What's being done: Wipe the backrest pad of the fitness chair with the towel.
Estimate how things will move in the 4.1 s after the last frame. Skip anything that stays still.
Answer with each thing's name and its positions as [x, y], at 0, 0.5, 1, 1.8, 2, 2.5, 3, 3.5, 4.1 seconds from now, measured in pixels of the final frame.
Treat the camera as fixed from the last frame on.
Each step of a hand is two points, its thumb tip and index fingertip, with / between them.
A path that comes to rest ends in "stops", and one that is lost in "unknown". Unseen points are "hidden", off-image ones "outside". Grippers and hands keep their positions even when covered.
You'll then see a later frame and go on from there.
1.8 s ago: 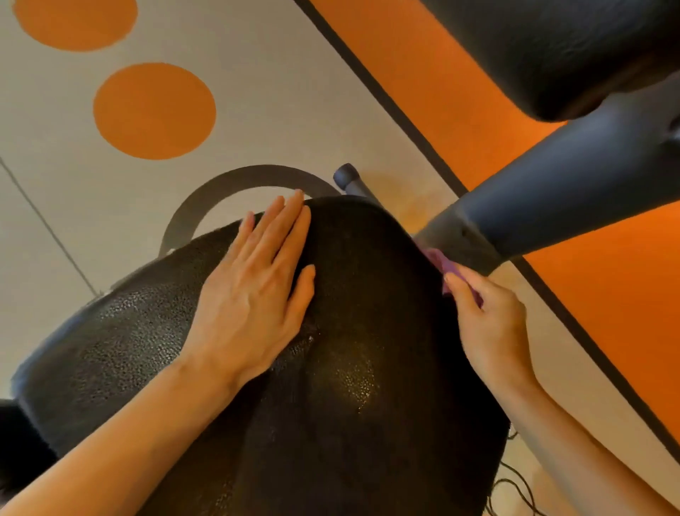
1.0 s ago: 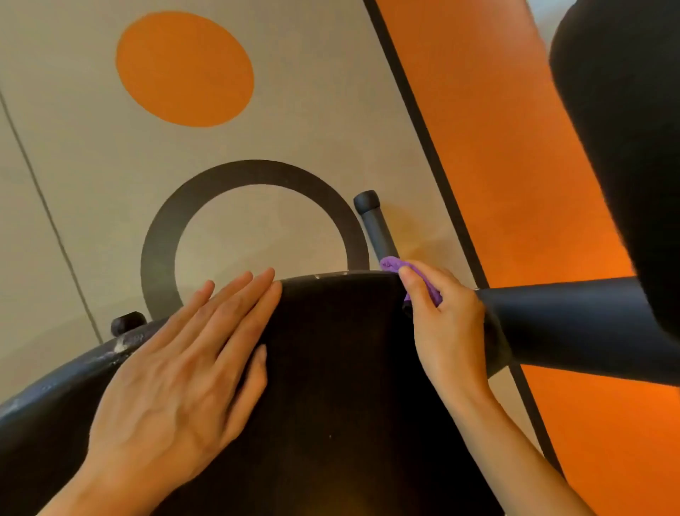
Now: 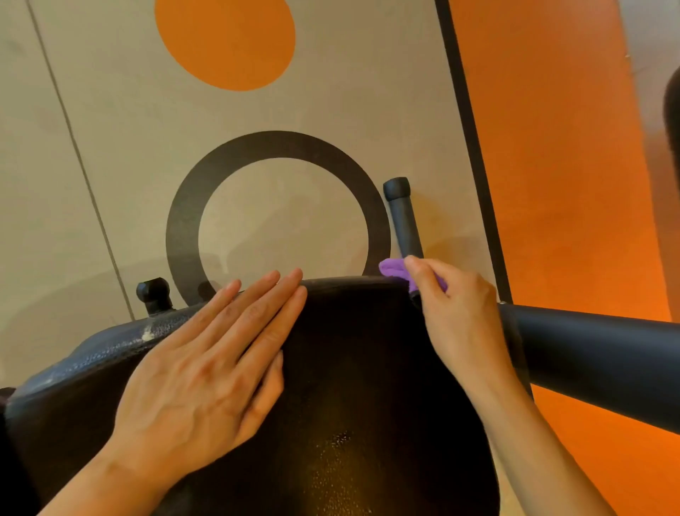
purple towel: [408, 273] [369, 278] [346, 279] [241, 289] [264, 288] [257, 289] [325, 275] [106, 337] [241, 300]
left hand: [283, 349]/[296, 283] [283, 346]/[296, 281] [156, 346]/[167, 268] [87, 339]/[130, 300] [86, 341]/[130, 307] [84, 342]/[134, 310] [84, 342]/[130, 307] [62, 347]/[90, 286] outside
right hand: [404, 252]/[378, 260] [375, 269]/[350, 262] [342, 268]/[322, 262] [254, 288]/[239, 277] [264, 280]/[251, 274] [259, 289]/[249, 276] [324, 251]/[311, 270] [108, 338]/[100, 318] [247, 283]/[233, 273]

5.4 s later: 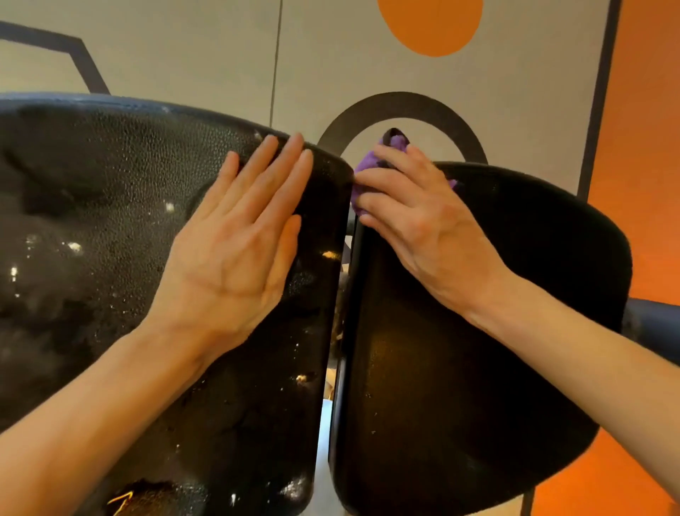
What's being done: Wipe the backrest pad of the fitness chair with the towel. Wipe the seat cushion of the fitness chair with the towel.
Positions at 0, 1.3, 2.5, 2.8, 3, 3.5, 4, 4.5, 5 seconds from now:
purple towel: [382, 165] [354, 430] [359, 272] [389, 308] [391, 299] [347, 196] [344, 212] [339, 252] [331, 309]
left hand: [296, 209]/[300, 145] [265, 265]/[268, 195] [266, 268]/[269, 199] [267, 270]/[273, 202] [261, 267]/[272, 198] [259, 269]/[271, 198] [260, 271]/[271, 199] [263, 270]/[276, 197] [223, 309]/[250, 242]
right hand: [372, 214]/[360, 192] [351, 440]/[337, 420] [356, 303]/[349, 284] [377, 337]/[375, 303] [395, 296]/[388, 263] [337, 205]/[361, 177] [326, 239]/[351, 204] [320, 279]/[354, 249] [319, 326]/[339, 301]

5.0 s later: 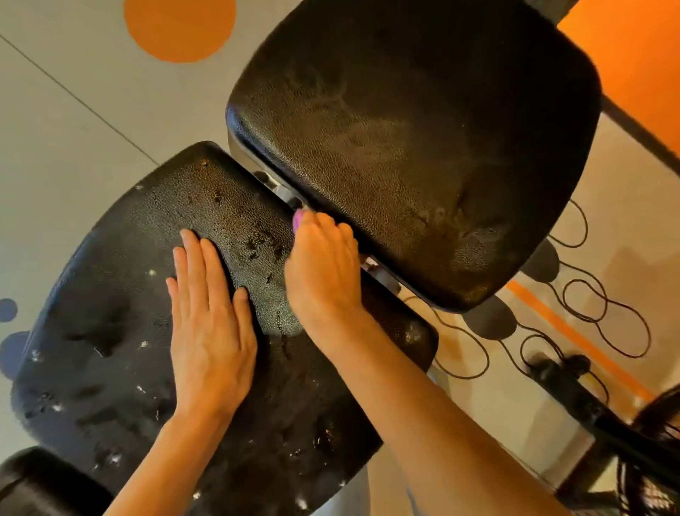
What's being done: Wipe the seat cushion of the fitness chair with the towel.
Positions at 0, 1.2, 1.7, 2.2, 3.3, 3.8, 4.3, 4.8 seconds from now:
purple towel: [302, 221] [369, 414] [383, 313] [323, 349] [259, 348] [296, 237] [262, 289] [257, 270]
left hand: [240, 287]/[204, 238] [239, 288]/[203, 241] [240, 287]/[203, 241] [217, 308]/[178, 259] [166, 357]/[120, 319] [166, 357]/[116, 320] [166, 358]/[120, 320] [166, 358]/[122, 318]
right hand: [305, 237]/[302, 213] [345, 458]/[357, 402] [376, 349]/[384, 306] [283, 395]/[306, 342] [266, 391]/[242, 349] [288, 264]/[297, 218] [260, 327]/[249, 281] [256, 302]/[249, 254]

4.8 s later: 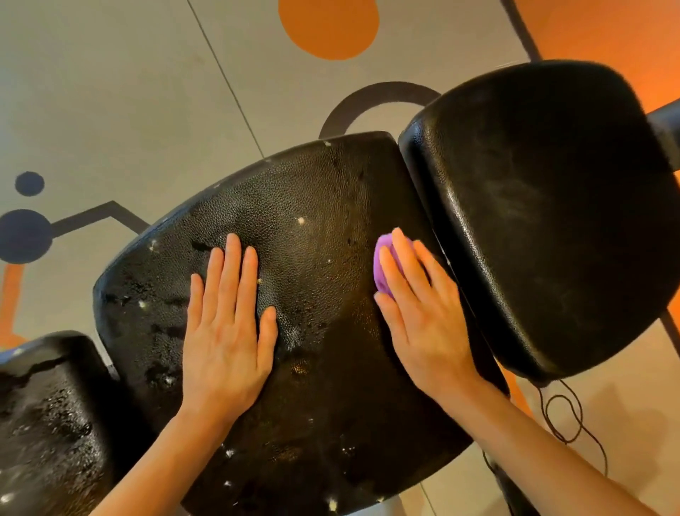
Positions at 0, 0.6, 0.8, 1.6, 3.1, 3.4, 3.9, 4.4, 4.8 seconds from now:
purple towel: [394, 262] [262, 170] [360, 134] [351, 178] [274, 228] [319, 339] [287, 233] [278, 194] [258, 188]
left hand: [268, 303]/[246, 248] [269, 303]/[247, 247] [270, 303]/[248, 248] [271, 303]/[249, 245] [184, 362]/[139, 316] [185, 363]/[141, 316] [172, 372]/[132, 318] [145, 385]/[107, 332] [142, 384]/[103, 333]
right hand: [383, 289]/[388, 244] [247, 192]/[244, 155] [350, 150]/[355, 115] [346, 215]/[347, 166] [267, 261]/[255, 215] [313, 377]/[300, 328] [279, 265]/[273, 214] [268, 224]/[274, 169] [252, 216]/[253, 161]

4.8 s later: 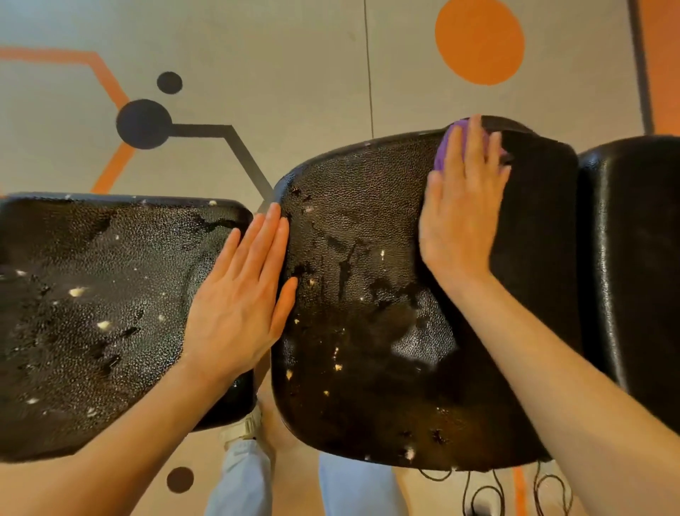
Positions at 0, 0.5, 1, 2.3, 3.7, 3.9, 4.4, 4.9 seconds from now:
purple towel: [463, 149] [403, 198] [376, 321] [315, 187] [338, 366] [354, 290] [388, 256] [399, 391]
left hand: [294, 274]/[279, 218] [293, 275]/[278, 218] [292, 275]/[278, 218] [249, 281]/[243, 223] [271, 299]/[272, 241] [288, 349]/[287, 287] [300, 367]/[295, 302] [301, 371]/[293, 301]
right hand: [448, 170]/[469, 125] [384, 228]/[397, 177] [364, 352]/[360, 303] [297, 209]/[303, 162] [318, 395]/[330, 344] [329, 310]/[342, 262] [364, 282]/[385, 236] [378, 416]/[392, 364]

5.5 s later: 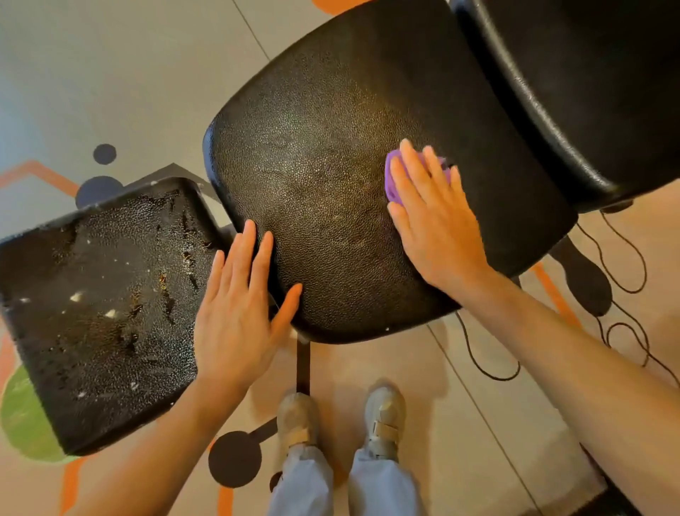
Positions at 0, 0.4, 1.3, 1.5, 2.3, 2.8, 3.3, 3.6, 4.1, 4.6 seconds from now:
purple towel: [412, 176] [482, 192] [514, 211] [534, 193] [582, 254] [579, 223] [558, 238] [568, 228] [539, 256] [542, 256]
left hand: [295, 285]/[263, 234] [295, 288]/[262, 235] [300, 289]/[265, 233] [300, 293]/[280, 236] [512, 248]/[536, 216] [512, 247]/[530, 217] [506, 244]/[526, 215] [507, 243]/[533, 217] [411, 288]/[448, 258] [410, 289]/[441, 259]
right hand: [394, 198]/[398, 156] [466, 207]/[488, 171] [502, 227]/[514, 194] [525, 205]/[541, 175] [587, 262]/[586, 239] [572, 232]/[584, 219] [536, 251]/[557, 234] [576, 238]/[580, 219] [524, 263]/[544, 253] [520, 267]/[544, 260]

